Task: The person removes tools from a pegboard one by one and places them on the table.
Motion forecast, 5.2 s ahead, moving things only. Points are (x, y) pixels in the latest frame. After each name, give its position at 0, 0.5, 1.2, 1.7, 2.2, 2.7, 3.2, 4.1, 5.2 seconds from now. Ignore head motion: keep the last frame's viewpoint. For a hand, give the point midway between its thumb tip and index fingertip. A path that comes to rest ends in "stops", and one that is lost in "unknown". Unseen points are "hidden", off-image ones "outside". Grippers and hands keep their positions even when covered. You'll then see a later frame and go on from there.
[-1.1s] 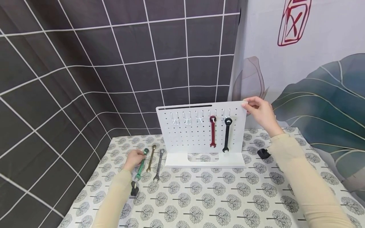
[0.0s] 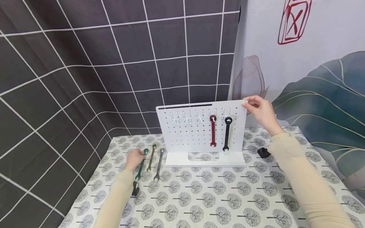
left hand: (146, 156) (154, 149) (174, 142) (183, 138) (191, 134) (200, 133) (208, 132) (218, 129) (218, 131)

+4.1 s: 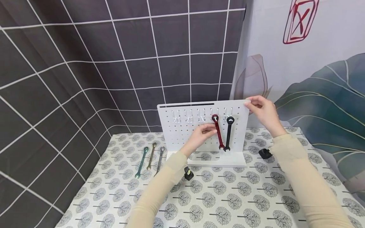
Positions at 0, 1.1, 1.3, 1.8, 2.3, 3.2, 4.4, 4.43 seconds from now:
red wrench: (218, 132) (215, 136) (214, 136) (213, 137) (209, 132) (167, 121) (129, 136) (128, 136)
left hand: (219, 129) (220, 130) (219, 131) (218, 132) (212, 126) (167, 115) (130, 127) (130, 128)

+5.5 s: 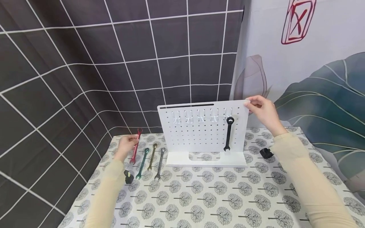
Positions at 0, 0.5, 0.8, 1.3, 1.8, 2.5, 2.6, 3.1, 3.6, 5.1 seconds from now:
red wrench: (136, 146) (138, 149) (138, 150) (139, 150) (138, 153) (138, 155) stops
left hand: (139, 140) (140, 142) (140, 143) (141, 145) (141, 148) (141, 150) (141, 150) (140, 151) (140, 150) (155, 136)

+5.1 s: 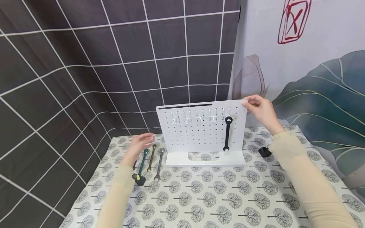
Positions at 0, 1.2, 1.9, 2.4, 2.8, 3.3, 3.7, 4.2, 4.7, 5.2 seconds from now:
left hand: (154, 136) (189, 131) (213, 133) (222, 132) (226, 132) (231, 131) (234, 133) (234, 132) (237, 133) (233, 131)

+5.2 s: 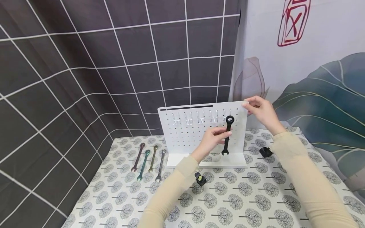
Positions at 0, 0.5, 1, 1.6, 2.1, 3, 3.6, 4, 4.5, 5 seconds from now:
black wrench: (228, 136) (218, 130) (189, 123) (158, 120) (133, 127) (122, 146) (123, 157) (125, 159) (125, 161) (126, 163)
left hand: (234, 132) (224, 126) (194, 118) (161, 114) (135, 120) (126, 136) (126, 148) (128, 151) (128, 154) (129, 157)

